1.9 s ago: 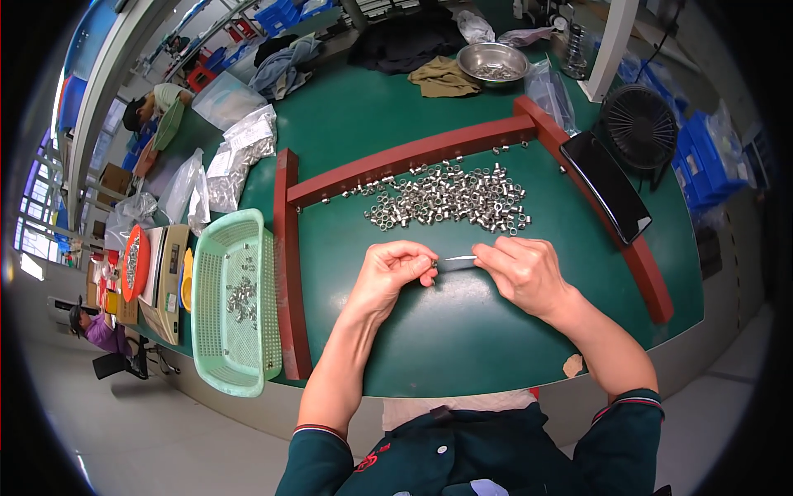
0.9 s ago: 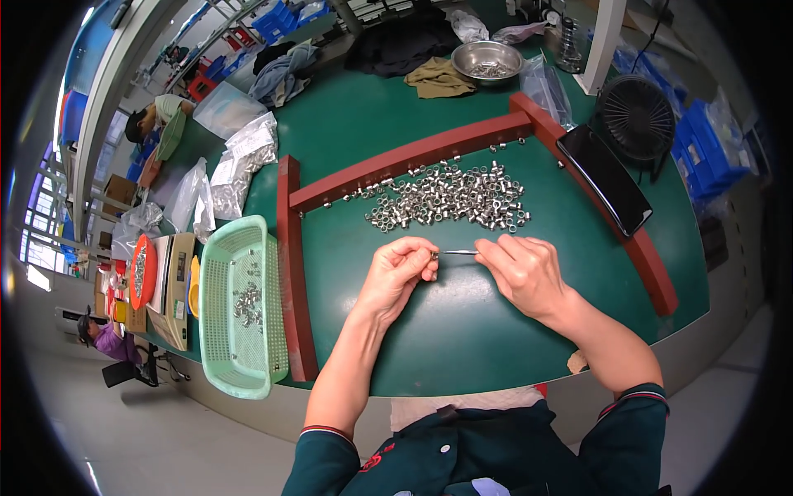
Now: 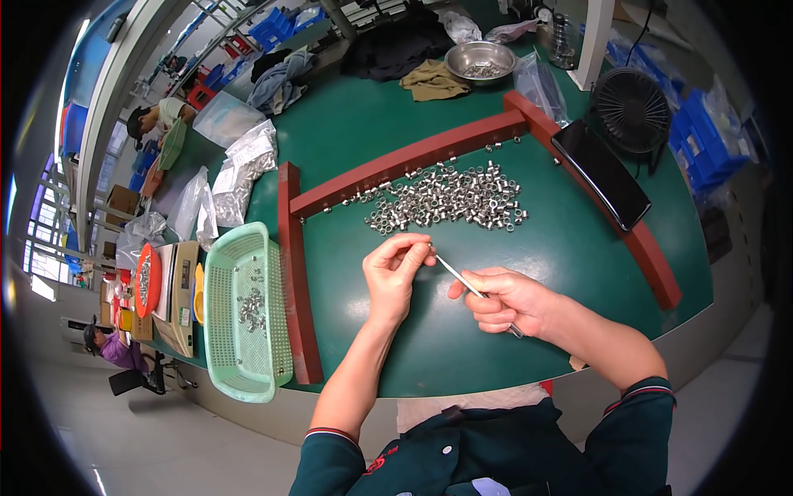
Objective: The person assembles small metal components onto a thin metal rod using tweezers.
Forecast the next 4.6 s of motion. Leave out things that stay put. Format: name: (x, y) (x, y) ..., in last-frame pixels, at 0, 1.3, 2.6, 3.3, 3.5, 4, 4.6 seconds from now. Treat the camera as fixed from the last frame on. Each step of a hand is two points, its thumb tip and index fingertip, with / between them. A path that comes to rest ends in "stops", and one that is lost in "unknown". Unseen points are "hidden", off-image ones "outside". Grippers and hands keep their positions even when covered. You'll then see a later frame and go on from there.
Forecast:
flat metal tweezers: (471, 288) (466, 255) (465, 251) (461, 283) (467, 286) (460, 255) (460, 254)
left hand: (425, 244)/(426, 238) (428, 256)/(433, 256) (425, 250)/(430, 250) (425, 248)/(425, 243) (423, 246)/(423, 241) stops
right hand: (466, 271)/(456, 296) (483, 257)/(479, 244) (477, 258)/(480, 244) (461, 275)/(454, 299) (463, 273)/(454, 300) (473, 266)/(475, 264) (476, 263)/(473, 249)

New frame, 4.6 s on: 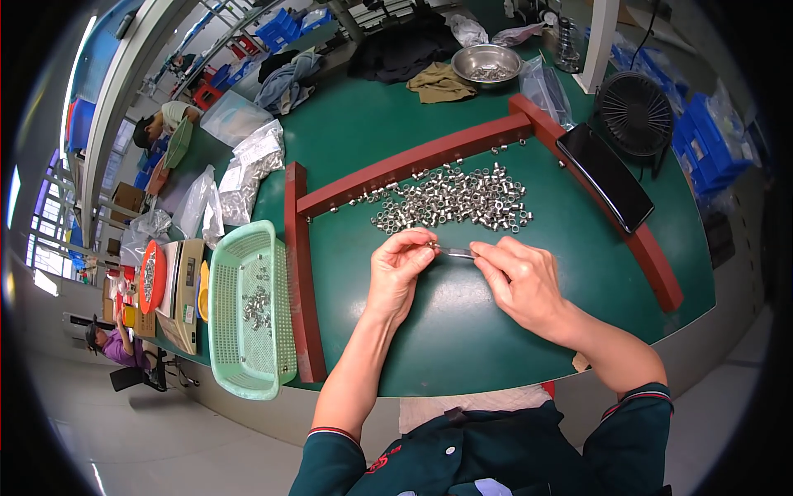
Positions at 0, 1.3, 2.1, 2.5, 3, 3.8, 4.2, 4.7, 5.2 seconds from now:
flat metal tweezers: (466, 254) (474, 237) (470, 251) (483, 229) (474, 243) (470, 251) (486, 227) (475, 253) (487, 236)
small metal ring: (435, 247) (436, 247) (439, 248) (439, 248) (438, 250) (437, 251) (439, 257) (461, 273) (461, 267)
left hand: (431, 253)/(425, 238) (427, 249)/(432, 238) (430, 247)/(434, 237) (429, 246)/(438, 249) (427, 241)/(440, 251) (430, 242)/(442, 262) (432, 241)/(442, 269) (458, 264)/(468, 288) (455, 264)/(465, 264)
right hand: (481, 263)/(478, 249) (488, 247)/(485, 227) (482, 258)/(483, 246) (493, 238)/(494, 226) (486, 249)/(486, 239) (486, 254)/(485, 239) (494, 232)/(491, 231) (467, 271)/(469, 270) (478, 259)/(476, 256)

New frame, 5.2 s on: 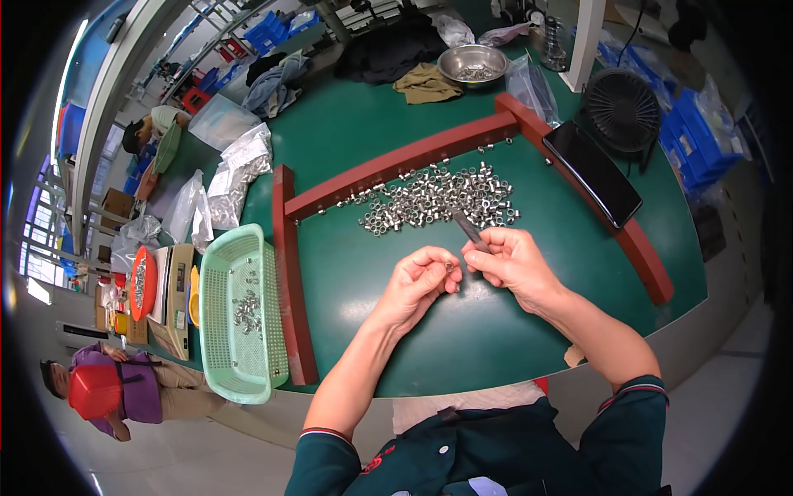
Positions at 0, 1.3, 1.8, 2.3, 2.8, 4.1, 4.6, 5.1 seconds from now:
flat metal tweezers: (473, 234) (469, 240) (471, 246) (462, 249) (463, 246) (464, 240) hidden hidden
small metal ring: (449, 265) (436, 253) (433, 251) (432, 250) (425, 251) (424, 251) (431, 255) (433, 256)
left hand: (442, 263)/(452, 262) (428, 250)/(446, 245) (422, 245)/(443, 247) (421, 243)/(439, 249) (416, 245)/(429, 253) (416, 248)/(433, 242) (423, 253)/(440, 243) (426, 255)/(441, 243)
right hand: (465, 258)/(464, 254) (463, 259)/(459, 255) (464, 258)/(464, 254) (477, 252)/(484, 248) (474, 253)/(481, 237) (474, 247)/(483, 235) unknown

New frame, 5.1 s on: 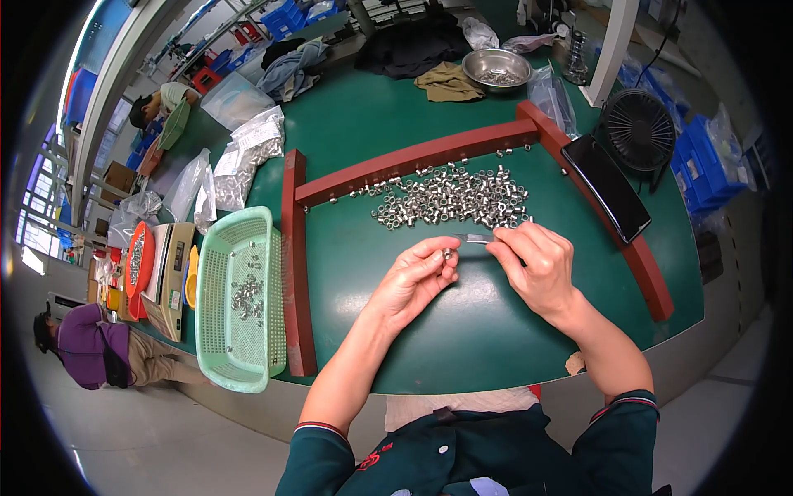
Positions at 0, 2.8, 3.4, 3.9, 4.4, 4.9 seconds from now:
left hand: (441, 253)/(456, 242) (439, 249)/(447, 243) (439, 248)/(447, 243) (438, 247)/(445, 244) (436, 247)/(441, 241) (441, 248)/(441, 249)

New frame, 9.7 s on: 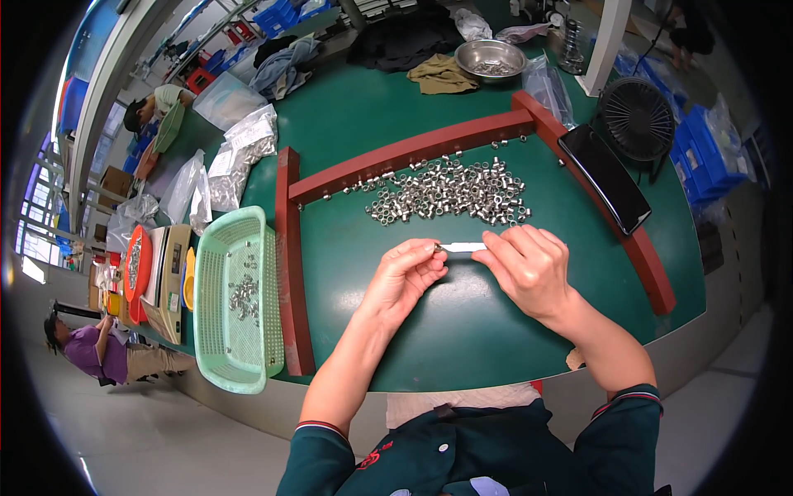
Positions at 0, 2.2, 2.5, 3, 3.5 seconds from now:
flat metal tweezers: (472, 247) (480, 231) (475, 237) (473, 241) (489, 217)
small metal ring: (437, 247) (440, 243) (441, 241) (442, 243) (400, 259)
left hand: (426, 244)/(434, 242) (428, 243)/(442, 238) (433, 244)/(441, 236) (437, 244)/(444, 237) (398, 265)/(392, 252)
right hand: (484, 252)/(492, 239) (489, 239)/(499, 230) (486, 244)/(495, 237) (483, 248)/(492, 239) (498, 223)/(508, 217)

